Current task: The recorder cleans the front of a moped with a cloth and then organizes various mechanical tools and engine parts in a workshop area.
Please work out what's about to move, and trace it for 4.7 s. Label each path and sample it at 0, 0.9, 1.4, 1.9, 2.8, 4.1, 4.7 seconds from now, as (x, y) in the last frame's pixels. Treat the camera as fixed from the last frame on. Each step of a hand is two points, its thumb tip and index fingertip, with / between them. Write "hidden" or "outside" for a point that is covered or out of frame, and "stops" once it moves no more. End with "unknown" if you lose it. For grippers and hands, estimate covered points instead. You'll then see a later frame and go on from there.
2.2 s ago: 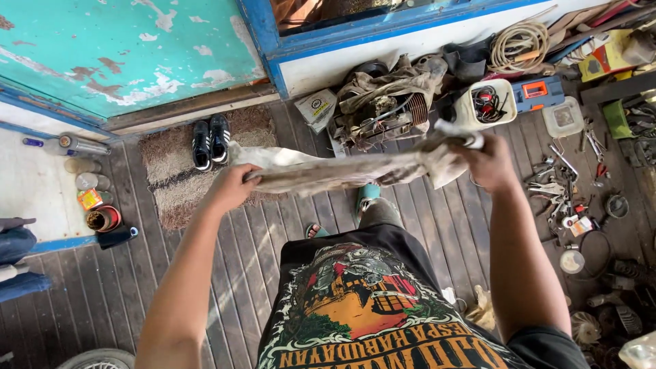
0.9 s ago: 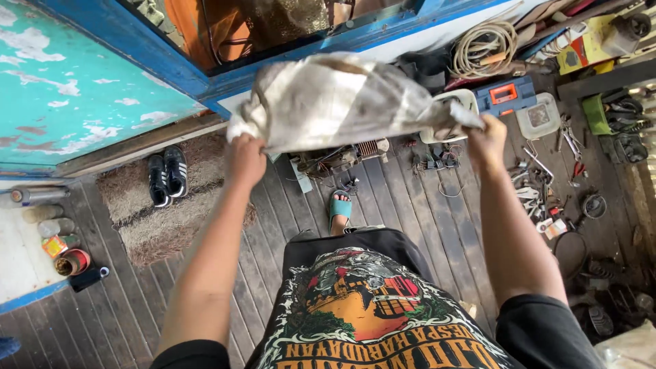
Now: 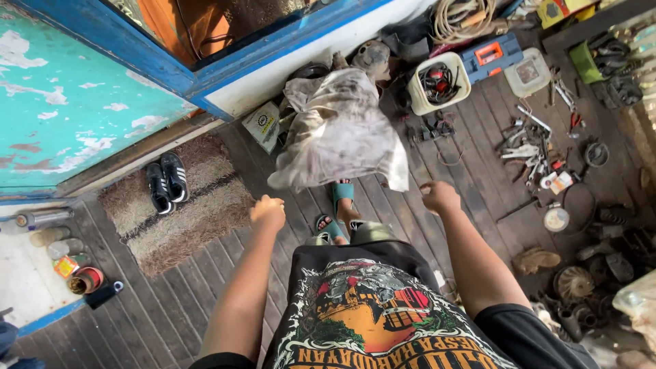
small black engine part: hidden (351, 168) (351, 168) (351, 168) (366, 167) (452, 94) hidden
small black and red electrical part: hidden (404, 116) (404, 116) (404, 116) (403, 122) (455, 92) hidden
left hand: (282, 206)/(282, 203) (369, 245)/(369, 232) (440, 245)/(440, 244) (415, 182)/(412, 181) (367, 168)/(364, 163) (456, 98)/(452, 87) (423, 98)/(413, 91)
right hand: (427, 195)/(420, 185) (439, 251)/(441, 241) (485, 247)/(484, 247) (496, 195)/(496, 194) (396, 128)/(393, 124) (458, 97)/(454, 83) (436, 109)/(439, 107)

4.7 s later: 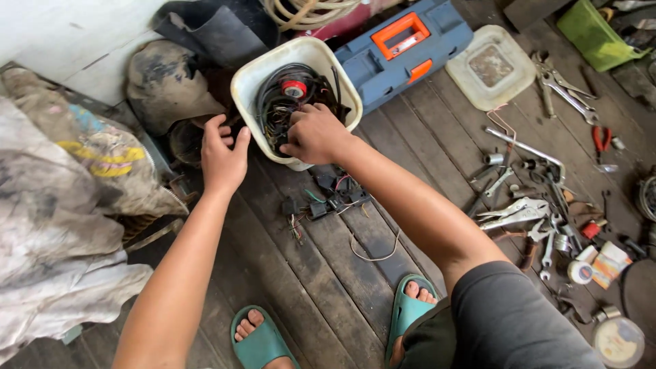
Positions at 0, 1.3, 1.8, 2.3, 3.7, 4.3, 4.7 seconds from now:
white plastic bucket of wires: (295, 100) (395, 124) (556, 268) (615, 271) outside outside outside
left hand: (247, 130)/(223, 117) (344, 151)/(349, 116) (577, 288)/(586, 252) outside outside outside outside
right hand: (287, 153)/(297, 146) (483, 194)/(494, 179) outside/(651, 334) outside outside outside (626, 268)/(636, 263)

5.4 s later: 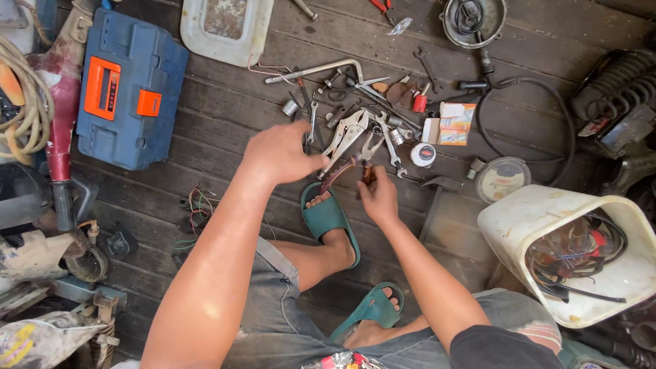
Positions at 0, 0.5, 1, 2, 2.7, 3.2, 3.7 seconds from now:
brown-handled combination pliers: (359, 164) (260, 108) (218, 64) outside hidden outside outside
small red-handled cutters: (382, 8) (382, 8) (382, 8) outside outside outside outside
left hand: (318, 160)/(305, 127) (280, 94)/(291, 103) (230, 51)/(241, 51) outside unknown
right hand: (360, 184)/(371, 176) (334, 134)/(336, 126) (380, 35)/(387, 28) outside outside outside outside

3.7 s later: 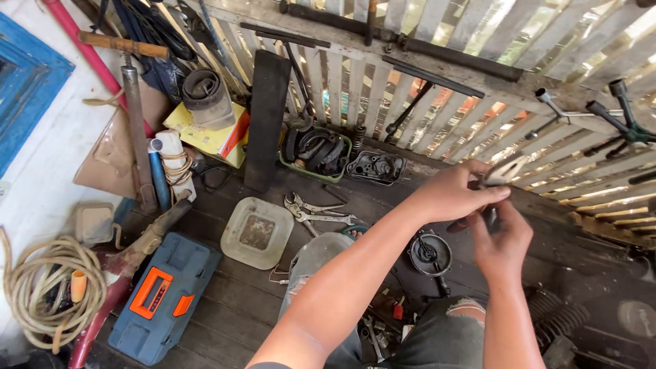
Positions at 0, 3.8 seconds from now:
brown-handled combination pliers: (488, 187) (470, 118)
left hand: (503, 195)/(486, 174) (449, 130)/(458, 130)

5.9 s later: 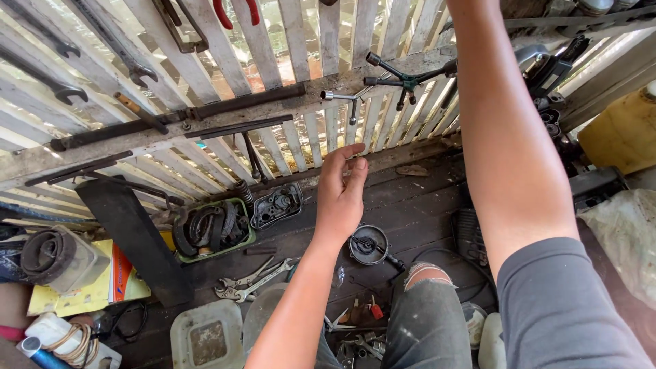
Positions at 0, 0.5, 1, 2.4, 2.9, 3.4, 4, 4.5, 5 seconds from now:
worn curved-jaw locking pliers: (237, 286) (237, 286) (237, 286) (237, 286) (237, 286) (237, 286) (237, 286) (237, 286) (251, 290)
large silver open-end wrench: (264, 280) (264, 280) (264, 280) (264, 280) (264, 280) (264, 280) (264, 280) (264, 280) (262, 299)
left hand: (364, 160)/(362, 148) (368, 168)/(367, 156) (374, 170)/(370, 158) (383, 182)/(377, 168) (404, 191)/(396, 180) (327, 299)/(309, 277) outside outside outside

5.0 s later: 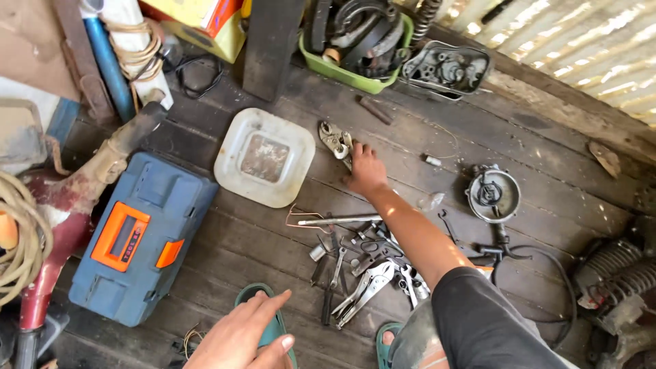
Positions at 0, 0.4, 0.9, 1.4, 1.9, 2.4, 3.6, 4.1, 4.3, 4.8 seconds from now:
worn curved-jaw locking pliers: (338, 144) (358, 161) (422, 187) (415, 198) (409, 179) (397, 189) (363, 178) (436, 189) stops
large silver open-end wrench: (348, 161) (372, 168) (452, 221) (436, 254) (478, 258) (459, 234) (431, 303) (431, 303) hidden hidden
left hand: (286, 340)/(284, 288) (326, 339)/(326, 289) (431, 248)/(418, 241) (413, 220)/(413, 226) (397, 204)/(397, 205) (382, 216)/(373, 215) (332, 208)/(341, 213) (408, 226)/(414, 230) (423, 237)/(417, 238) (416, 238)/(403, 234)
right hand: (343, 180)/(359, 145) (366, 189)/(379, 164) (436, 211)/(449, 202) (439, 225)/(430, 217) (485, 224)/(464, 221) (460, 247)/(468, 232) (397, 243)/(391, 227) (438, 246)/(420, 245) (433, 251)/(419, 242) (442, 258)/(420, 250)

